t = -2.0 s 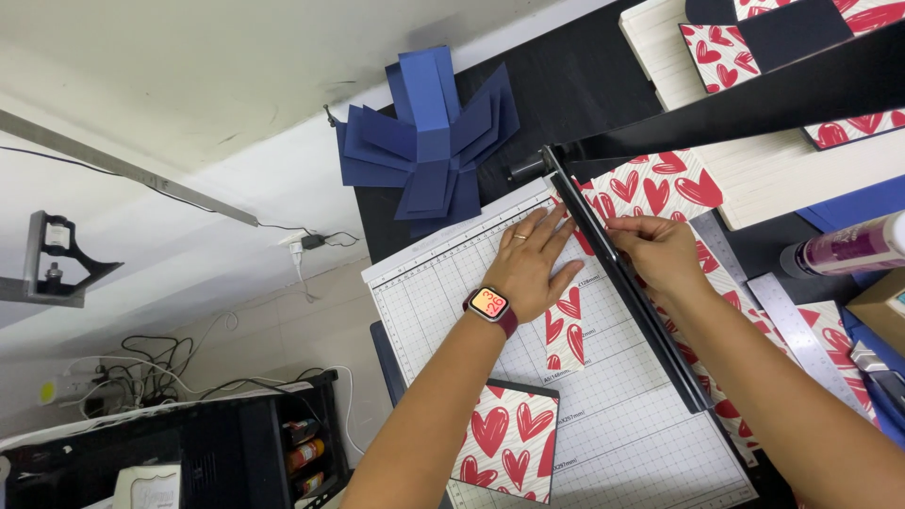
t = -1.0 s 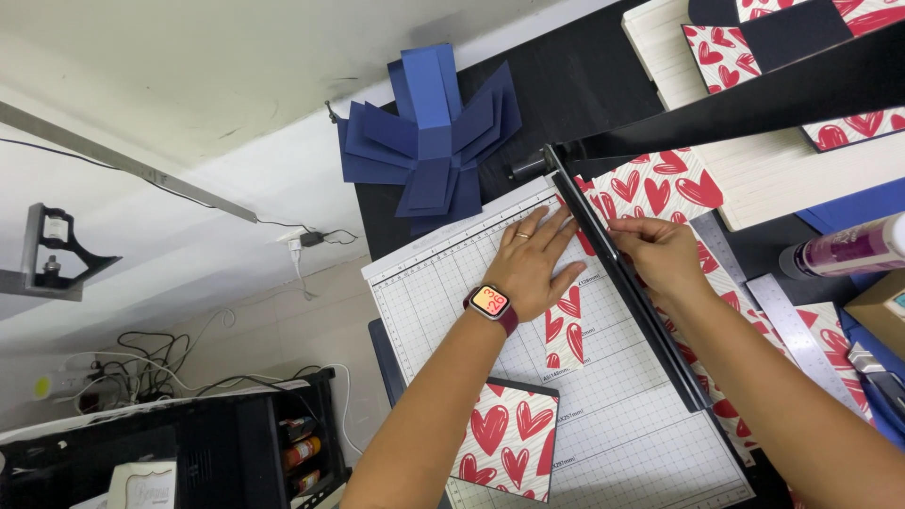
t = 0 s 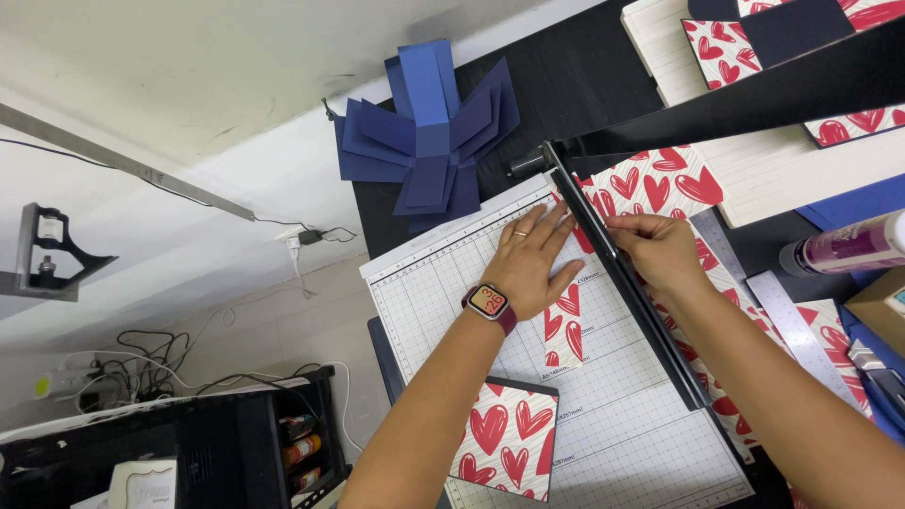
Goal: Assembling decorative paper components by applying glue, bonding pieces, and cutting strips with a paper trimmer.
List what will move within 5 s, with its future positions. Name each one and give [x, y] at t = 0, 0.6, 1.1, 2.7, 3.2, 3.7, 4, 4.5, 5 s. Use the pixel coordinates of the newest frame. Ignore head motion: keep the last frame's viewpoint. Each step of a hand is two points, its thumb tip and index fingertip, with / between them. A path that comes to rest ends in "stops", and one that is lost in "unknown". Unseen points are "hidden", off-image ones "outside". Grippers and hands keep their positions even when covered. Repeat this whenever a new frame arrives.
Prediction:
paper strip with large red hearts: [584, 228] [583, 228] [584, 229] [580, 232] [581, 229] [580, 223] [577, 226] [576, 228] [591, 254]
black paper trimmer blade arm: [764, 96] [764, 96] [764, 96] [749, 80] [803, 158] [895, 294] [766, 380] [838, 309] outside
right hand: [605, 237]/[605, 219] [603, 236]/[604, 219] [603, 236]/[604, 219] [885, 87]/[872, 100] unknown

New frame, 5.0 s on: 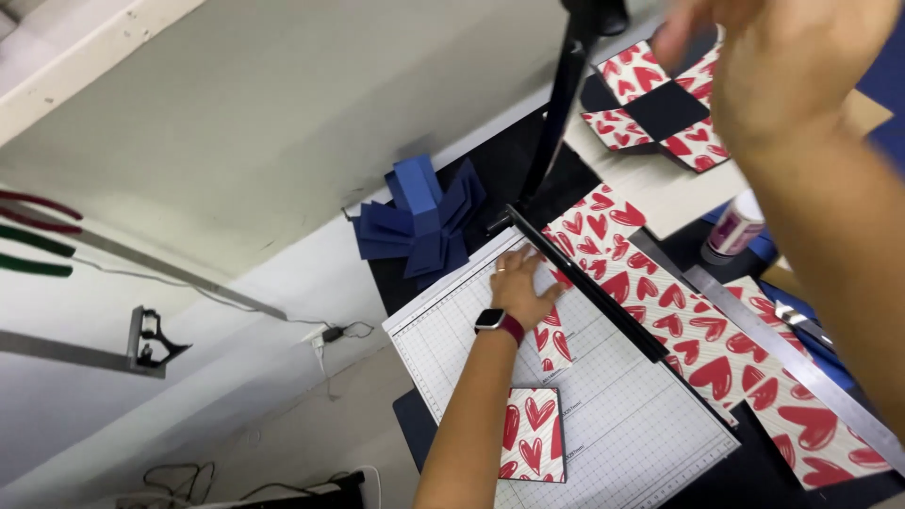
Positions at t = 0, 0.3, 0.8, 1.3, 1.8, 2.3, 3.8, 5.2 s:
paper strip with large red hearts: [553, 269] [566, 274] [552, 287] [574, 297] [579, 279] [645, 277] [546, 440] [555, 439]
square black box lid with heart paper: [527, 434] [527, 434] [527, 434] [527, 434] [527, 434] [527, 434] [559, 439] [564, 435]
left hand: [565, 286]/[543, 255] [491, 311]/[474, 291] [432, 397]/[412, 401] [455, 394]/[420, 383] [459, 381]/[418, 368] [486, 474]/[437, 448] [545, 489]/[497, 459] [542, 487]/[508, 456]

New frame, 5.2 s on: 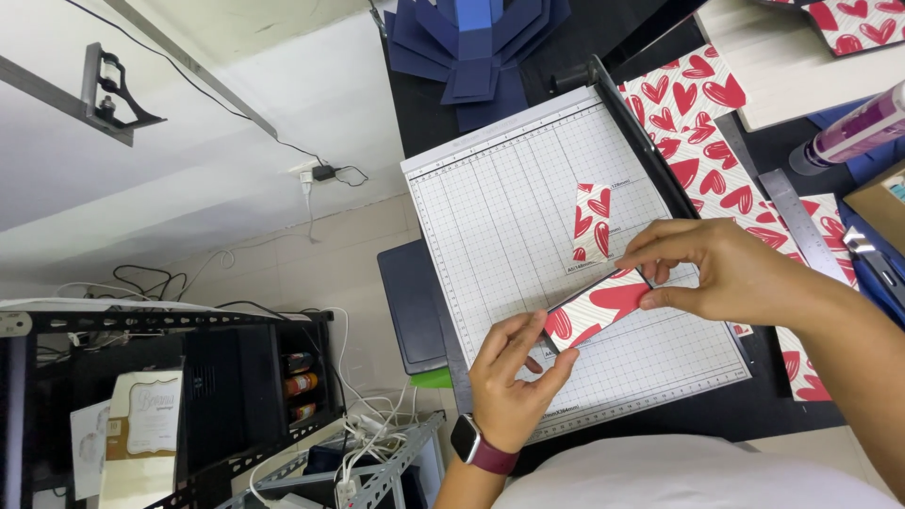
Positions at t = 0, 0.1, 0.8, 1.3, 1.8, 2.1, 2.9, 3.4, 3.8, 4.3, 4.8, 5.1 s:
paper strip with large red hearts: [597, 307] [597, 307] [555, 233] [486, 226] stops
paper strip with small red hearts: [591, 222] [591, 222] [591, 222] [612, 210] [644, 217] [647, 216] [622, 146] [616, 133] stops
square black box lid with heart paper: [595, 308] [596, 308] [590, 333] [554, 354] [560, 338] stops
left hand: [570, 350]/[543, 313] [570, 349]/[544, 312] [562, 381]/[555, 347] [509, 371]/[516, 349] [544, 305]/[559, 274] [629, 231]/[628, 197] [624, 150]/[614, 126] [615, 130]/[603, 105] [616, 130]/[599, 100] stops
right hand: [640, 311]/[614, 274] [639, 311]/[615, 273] [593, 240]/[593, 231] [624, 260]/[621, 228] [675, 202]/[673, 191] [677, 218]/[675, 200] [640, 130]/[640, 113] [632, 116]/[633, 99] stops

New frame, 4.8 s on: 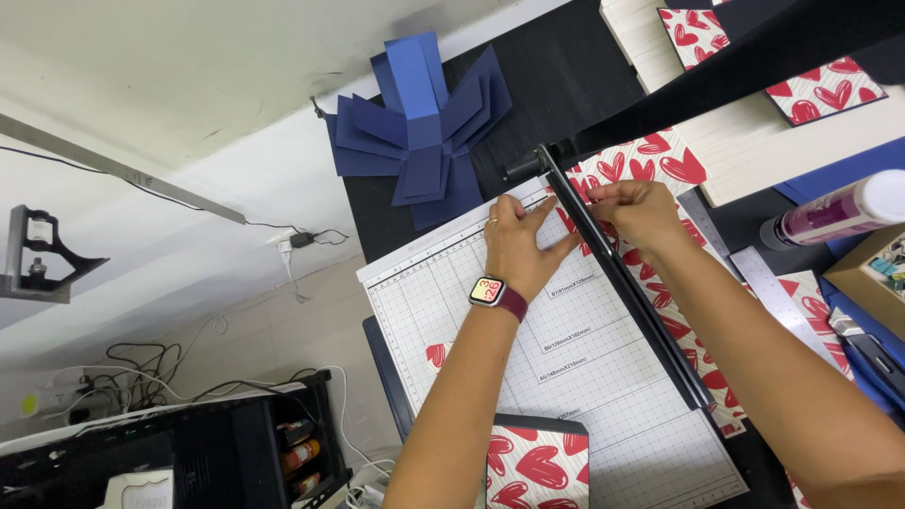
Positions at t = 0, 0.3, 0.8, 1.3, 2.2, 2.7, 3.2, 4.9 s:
black paper trimmer blade arm: [744, 75] [744, 75] [744, 75] [744, 75] [744, 75] outside hidden hidden
right hand: [587, 216]/[589, 195] [585, 216]/[587, 196] [589, 217]/[588, 197] [589, 216]/[588, 197] [717, 124]/[714, 120] unknown

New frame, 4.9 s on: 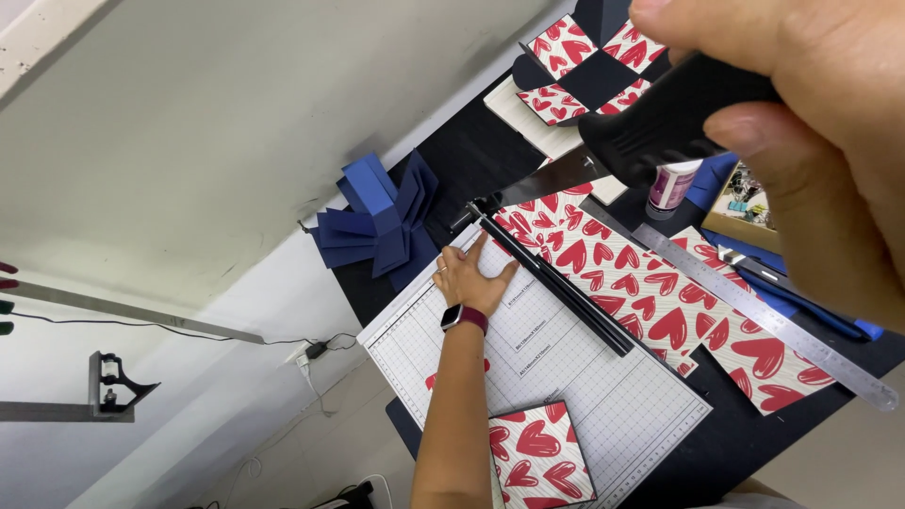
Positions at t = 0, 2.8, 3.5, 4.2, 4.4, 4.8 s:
paper strip with small red hearts: [503, 243] [503, 247] [511, 245] [560, 290] [567, 285] [653, 319]
square black box lid with heart paper: [539, 457] [539, 457] [539, 457] [539, 457] [539, 457] [545, 434]
black paper trimmer blade arm: hidden [656, 325] [485, 95] [503, 144] stops
left hand: [517, 259]/[482, 233] [518, 260]/[484, 239] [549, 279]/[501, 241] [505, 421]/[463, 384] [536, 446]/[470, 409] [592, 472]/[533, 423]

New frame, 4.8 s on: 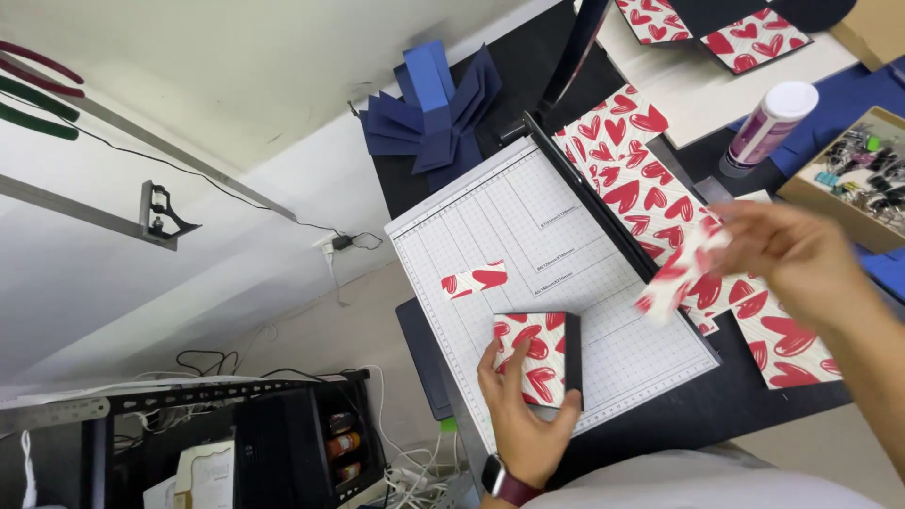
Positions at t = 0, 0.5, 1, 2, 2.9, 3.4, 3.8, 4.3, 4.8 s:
paper strip with small red hearts: [682, 271] [551, 348] [545, 355] [546, 354] [546, 354] [548, 355] [559, 371] stops
square black box lid with heart paper: [536, 358] [542, 353] [549, 352] [551, 353] [551, 353] [553, 354] [559, 364] stops
left hand: [572, 396]/[528, 340] [551, 402]/[502, 351] [528, 394]/[502, 371] [532, 394]/[498, 367] [526, 389]/[502, 367] [525, 388]/[503, 368] [542, 407]/[509, 383] [535, 408]/[513, 385] [528, 403]/[513, 383]
right hand: [717, 256]/[710, 214] [579, 330]/[568, 303] [576, 344]/[564, 313] [582, 350]/[564, 314] [583, 352]/[567, 318] [582, 354]/[567, 319] [598, 365]/[579, 327] stops

